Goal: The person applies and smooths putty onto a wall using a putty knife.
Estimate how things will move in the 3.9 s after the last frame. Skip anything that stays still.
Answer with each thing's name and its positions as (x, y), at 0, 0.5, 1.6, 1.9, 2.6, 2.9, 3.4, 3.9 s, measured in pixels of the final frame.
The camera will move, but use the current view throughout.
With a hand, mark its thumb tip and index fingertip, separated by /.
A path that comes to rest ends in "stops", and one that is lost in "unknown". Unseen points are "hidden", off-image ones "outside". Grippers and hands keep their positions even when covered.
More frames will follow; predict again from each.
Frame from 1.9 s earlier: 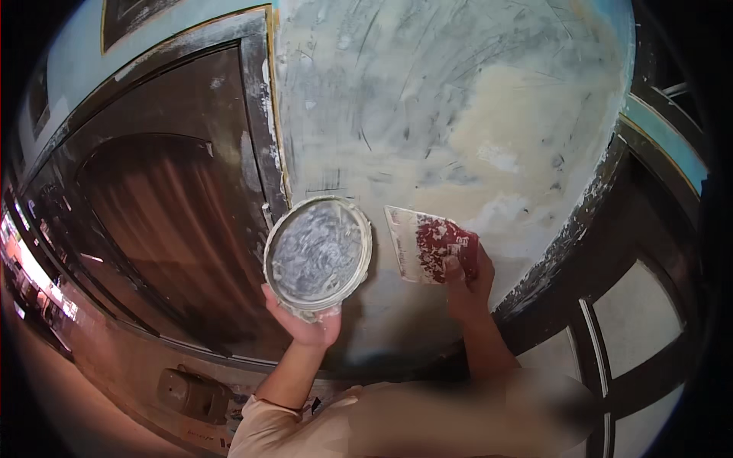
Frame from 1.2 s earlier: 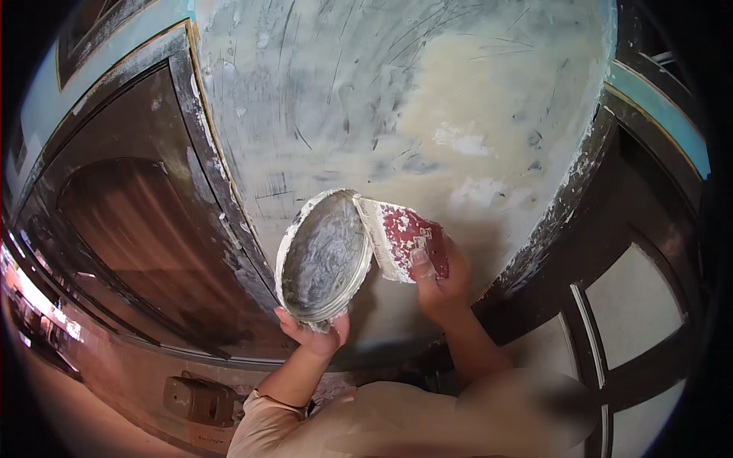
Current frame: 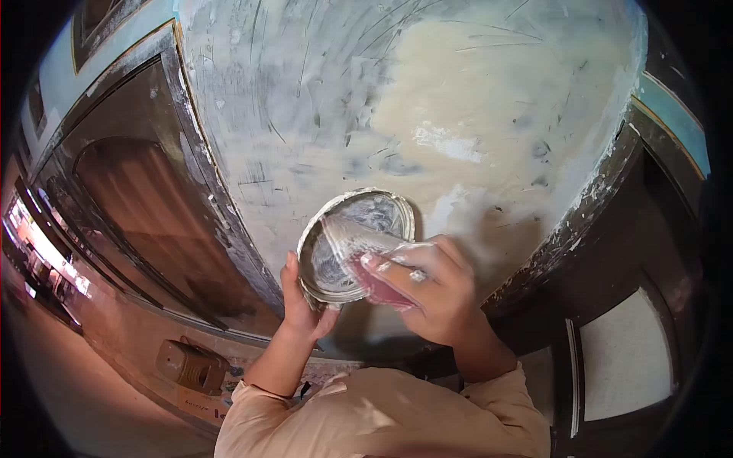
round putty-covered lid: (353, 244) (347, 240) (268, 256) (249, 260) (234, 259) (228, 259) (233, 260) (217, 261)
red putty knife: (372, 263) (348, 258) (320, 145) outside outside outside outside (202, 10)
left hand: (279, 251)/(331, 236) (270, 238)/(330, 229) (204, 265)/(249, 237) (190, 270)/(231, 240) unknown
right hand: (396, 290)/(378, 267) (373, 287)/(354, 272) (372, 163)/(345, 136) outside outside outside outside (222, 48)/(198, 34)

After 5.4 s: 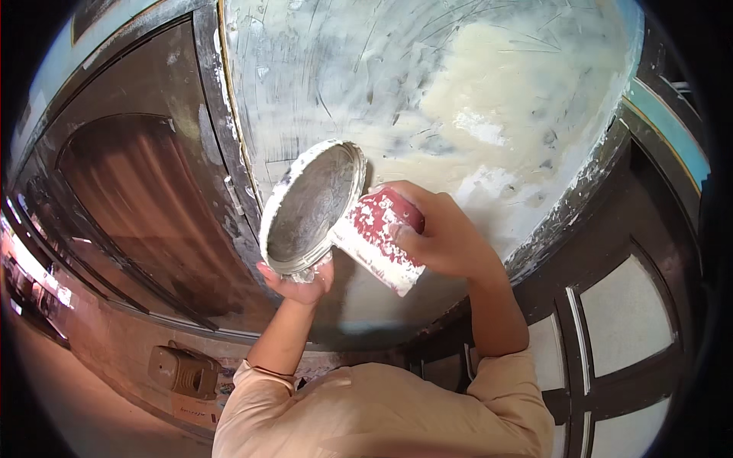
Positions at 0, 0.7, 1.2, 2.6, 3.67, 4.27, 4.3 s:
round putty-covered lid: (313, 207) (340, 211) (340, 216) (259, 228) (276, 221) (260, 231) (263, 227)
red putty knife: (378, 238) (370, 254) (354, 247) (337, 25) (363, 23) (422, 140) (439, 135)
left hand: (245, 267)/(274, 200) (265, 243)/(311, 200) (272, 250)/(324, 209) (203, 265)/(231, 218) (214, 256)/(244, 212) (207, 275)/(233, 225) (208, 273)/(235, 222)
right hand: (401, 234)/(383, 200) (395, 248)/(379, 225) (378, 234)/(362, 207) (364, 52)/(335, 39) (375, 61)/(358, 41) (423, 184)/(416, 163) (443, 173)/(445, 149)

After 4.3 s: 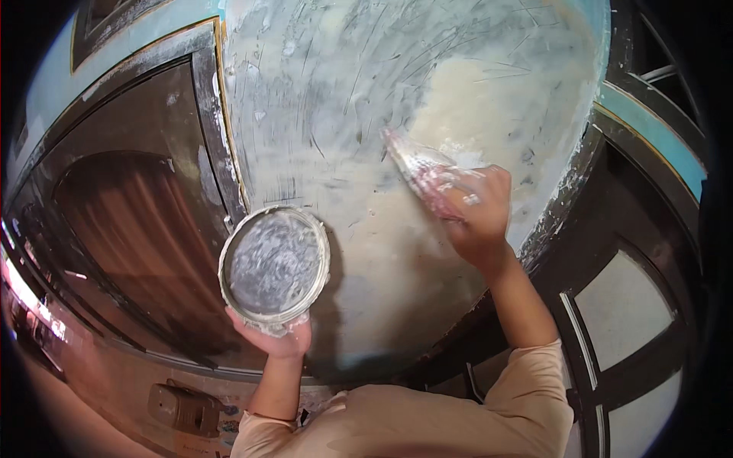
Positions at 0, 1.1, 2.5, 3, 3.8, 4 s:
round putty-covered lid: (275, 266) (423, 219) (397, 265) (309, 261) (274, 257) (279, 251)
red putty knife: (426, 175) (461, 220) (461, 267) (501, 81) (527, 37) (473, 58)
left hand: (226, 310)/(249, 262) (385, 264)/(396, 216) (369, 367)/(384, 278) (289, 349)/(273, 272) (242, 334)/(234, 270) (243, 335)/(233, 266)
right hand: (432, 207)/(431, 187) (477, 219)/(472, 197) (492, 272)/(494, 255) (536, 77)/(522, 76) (543, 29)/(539, 32) (516, 41)/(514, 45)

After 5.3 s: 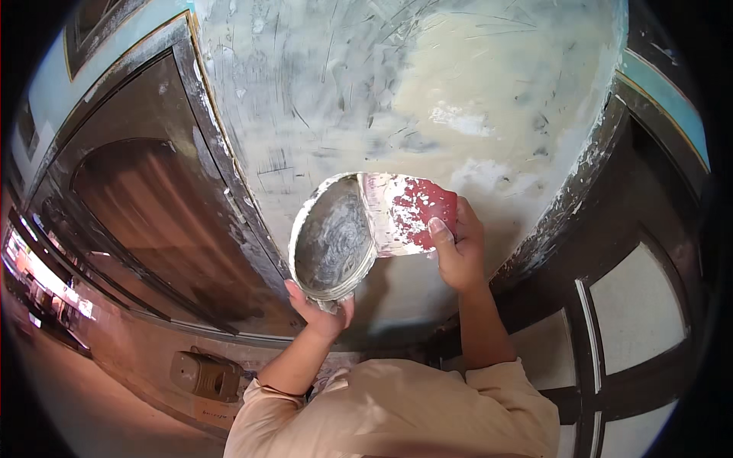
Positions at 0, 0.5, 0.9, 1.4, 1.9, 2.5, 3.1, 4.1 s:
round putty-covered lid: (334, 237) (340, 240) (349, 257) (364, 278) (369, 290) (339, 280) (337, 273) (346, 277)
red putty knife: (408, 214) (410, 223) (403, 235) (404, 249) (396, 257) (440, 210) (441, 224) (434, 217)
left hand: (277, 280)/(311, 232) (280, 274)/(319, 229) (274, 270)/(328, 229) (292, 271)/(353, 236) (292, 279)/(364, 237) (267, 290)/(333, 222) (265, 288)/(326, 215) (284, 281)/(330, 222)
right hand: (432, 219)/(429, 203) (433, 228)/(432, 203) (430, 234)/(428, 213) (426, 244)/(421, 222) (420, 251)/(414, 231) (465, 222)/(466, 201) (456, 248)/(470, 225) (449, 245)/(464, 221)

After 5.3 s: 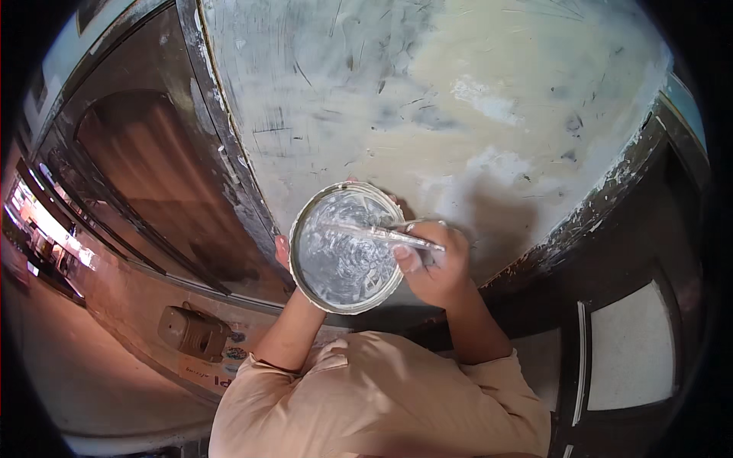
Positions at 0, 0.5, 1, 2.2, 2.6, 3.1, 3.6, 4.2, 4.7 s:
round putty-covered lid: (347, 247) (320, 231) (305, 230) (230, 232) (199, 220) (164, 218) (174, 233) (195, 228) (182, 225)
red putty knife: (384, 236) (383, 197) (359, 190) outside outside outside outside outside hidden
left hand: (272, 237)/(357, 181) (242, 246)/(294, 181) (298, 307)/(262, 173) (177, 214)/(198, 169) (161, 197)/(177, 160) (126, 257)/(158, 165) (140, 221)/(162, 180) (158, 212)/(171, 174) (154, 293)/(171, 176)
right hand: (395, 244)/(409, 227) (402, 218)/(411, 199) (381, 216)/(385, 187) (270, 13)/(246, 7) outside outside outside outside unknown

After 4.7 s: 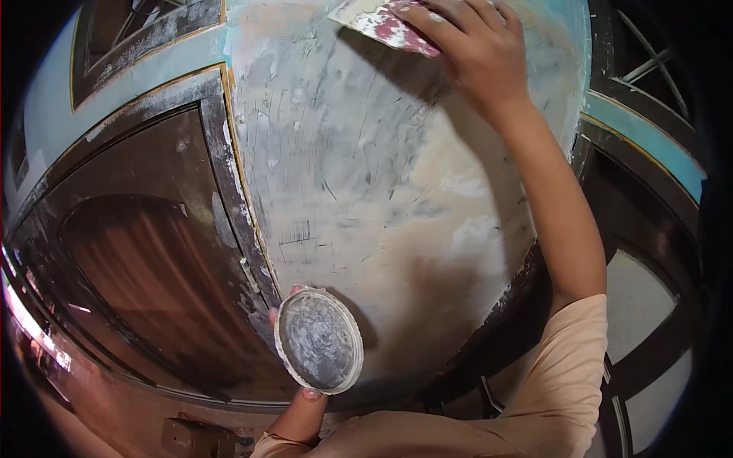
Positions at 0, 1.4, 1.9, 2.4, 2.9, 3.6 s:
round putty-covered lid: (318, 340) (317, 365) (327, 360) (373, 351) (398, 357) (346, 379)
red putty knife: (386, 23) (485, 6) (535, 13) (547, 41) (474, 92) (432, 46)
left hand: (320, 399)/(273, 302) (319, 422)/(264, 326) (293, 380)/(287, 325) (342, 364)/(334, 312) (359, 392)/(352, 320) (289, 391)/(308, 346)
right hand: (441, 50)/(414, 31) outside outside (564, 33)/(573, 31) (480, 134)/(471, 115) (462, 85)/(452, 75)

